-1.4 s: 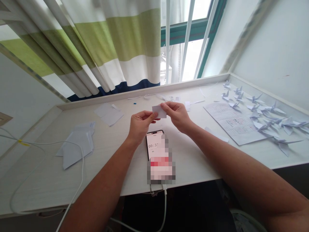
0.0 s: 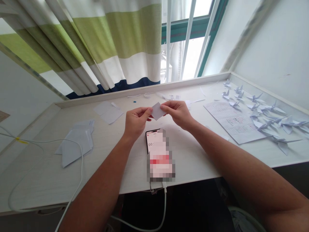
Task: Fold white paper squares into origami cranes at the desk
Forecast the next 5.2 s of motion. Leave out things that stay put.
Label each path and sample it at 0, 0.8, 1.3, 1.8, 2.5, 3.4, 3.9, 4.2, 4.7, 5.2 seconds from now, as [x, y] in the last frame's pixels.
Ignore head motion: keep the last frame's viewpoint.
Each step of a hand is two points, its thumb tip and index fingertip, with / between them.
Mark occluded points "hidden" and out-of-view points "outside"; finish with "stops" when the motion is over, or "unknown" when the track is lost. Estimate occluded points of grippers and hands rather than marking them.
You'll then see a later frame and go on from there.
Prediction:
small folded white origami paper: [158, 111] [160, 112] [161, 114] [163, 117] [153, 111] [154, 112] [154, 112] [154, 113] [155, 114] [154, 110]
left hand: [156, 107]/[154, 109] [163, 112]/[159, 119] [164, 116]/[160, 120] [167, 118]/[163, 121] [155, 109]/[155, 113] [157, 111]/[155, 113] [156, 111]/[154, 113] [154, 114]/[154, 114] [155, 114]/[154, 114] [155, 112]/[153, 109]
right hand: [158, 106]/[159, 109] [161, 102]/[162, 110] [161, 104]/[163, 112] [156, 109]/[160, 114] [162, 108]/[155, 106] [159, 113]/[157, 114] [159, 116]/[153, 112] [159, 116]/[155, 116] [159, 119]/[155, 120] [160, 115]/[159, 116]

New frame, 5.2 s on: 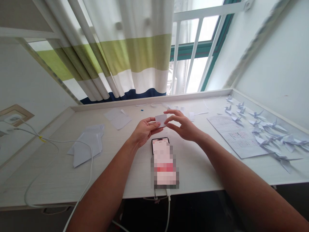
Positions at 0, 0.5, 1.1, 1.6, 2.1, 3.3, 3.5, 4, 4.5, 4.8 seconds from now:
left hand: [162, 121]/[160, 119] [169, 124]/[163, 118] [170, 126]/[166, 121] [170, 126]/[166, 121] [168, 124]/[164, 120] [170, 125]/[168, 123] [170, 124]/[168, 123] [170, 124]/[168, 125] stops
right hand: [166, 125]/[165, 126] [166, 118]/[167, 121] [166, 119]/[166, 121] [165, 119]/[168, 120] [165, 120]/[165, 119] [165, 119]/[167, 125] [166, 118]/[167, 125] [165, 119]/[166, 126] [164, 119]/[166, 126] [166, 117]/[167, 124]

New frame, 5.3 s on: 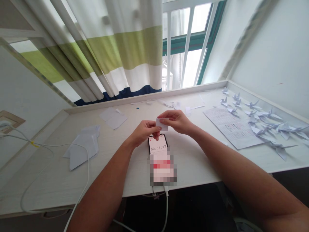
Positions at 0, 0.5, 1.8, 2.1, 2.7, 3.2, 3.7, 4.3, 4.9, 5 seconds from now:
small folded white origami paper: [162, 124] [162, 125] [162, 119] [163, 121] [157, 115] [156, 115] [157, 115] [158, 115] [160, 116] [160, 117]
left hand: [164, 127]/[161, 133] [163, 125]/[162, 130] [165, 121]/[165, 124] [166, 124]/[166, 127] [159, 115]/[163, 118] [160, 116]/[161, 118] [160, 114]/[161, 120] [162, 115]/[162, 123] [158, 117]/[160, 115] [158, 117]/[158, 115]
right hand: [159, 120]/[158, 120] [162, 120]/[159, 120] [160, 116]/[163, 117] [160, 117]/[162, 114] [160, 113]/[160, 113] [159, 115]/[159, 116] stops

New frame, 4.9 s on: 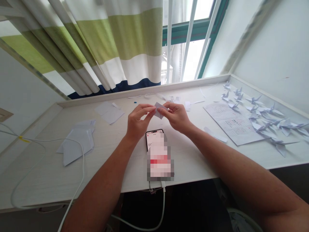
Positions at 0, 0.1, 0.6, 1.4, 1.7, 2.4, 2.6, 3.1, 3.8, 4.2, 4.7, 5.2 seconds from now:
small folded white origami paper: [159, 110] [159, 111] [158, 112] [154, 109] [152, 111] [149, 110] [149, 111] [156, 108] [155, 112] [156, 114] stops
left hand: [156, 111]/[158, 109] [156, 111]/[157, 110] [158, 109]/[149, 104] [152, 108]/[147, 104] [155, 108]/[153, 108] [152, 106]/[149, 108] [151, 107]/[149, 109] [155, 108]/[154, 108] [156, 109]/[154, 106] [156, 111]/[154, 109] [156, 112]/[154, 113] [157, 113]/[154, 113]
right hand: [156, 108]/[159, 113] [156, 108]/[158, 113] [155, 109]/[158, 114] [153, 114]/[158, 107] [152, 116]/[157, 110] [152, 114]/[154, 118] [152, 113]/[154, 119] [155, 111]/[156, 115] [157, 111]/[156, 109] [156, 111]/[157, 112] stops

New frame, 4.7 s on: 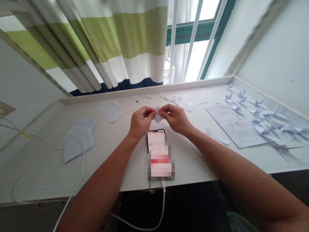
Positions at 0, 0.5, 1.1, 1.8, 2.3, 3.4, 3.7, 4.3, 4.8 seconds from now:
small folded white origami paper: [157, 115] [158, 116] [159, 115] [159, 114] [158, 111] [158, 112] [158, 112] [161, 112] [162, 111]
left hand: [158, 111]/[156, 113] [159, 112]/[156, 113] [162, 112]/[153, 107] [160, 110]/[154, 106] [163, 113]/[162, 115] [164, 113]/[164, 116] [164, 115]/[163, 116] [166, 117]/[166, 119] [166, 116]/[167, 120]
right hand: [158, 111]/[159, 112] [158, 112]/[159, 113] [157, 112]/[162, 107] [158, 111]/[163, 108] [162, 105]/[160, 109] [159, 107]/[161, 115] [159, 110]/[160, 114] [157, 111]/[162, 115] [159, 109]/[164, 115]

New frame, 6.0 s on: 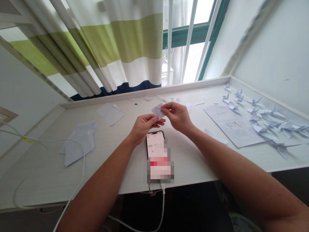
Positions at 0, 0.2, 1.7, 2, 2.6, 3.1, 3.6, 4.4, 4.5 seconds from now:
left hand: [161, 115]/[162, 119] [161, 115]/[163, 118] [163, 118]/[162, 121] [162, 117]/[162, 121] [163, 117]/[162, 121] [165, 118]/[163, 122] [163, 118]/[163, 122] [167, 121]/[164, 121] [166, 121]/[164, 121]

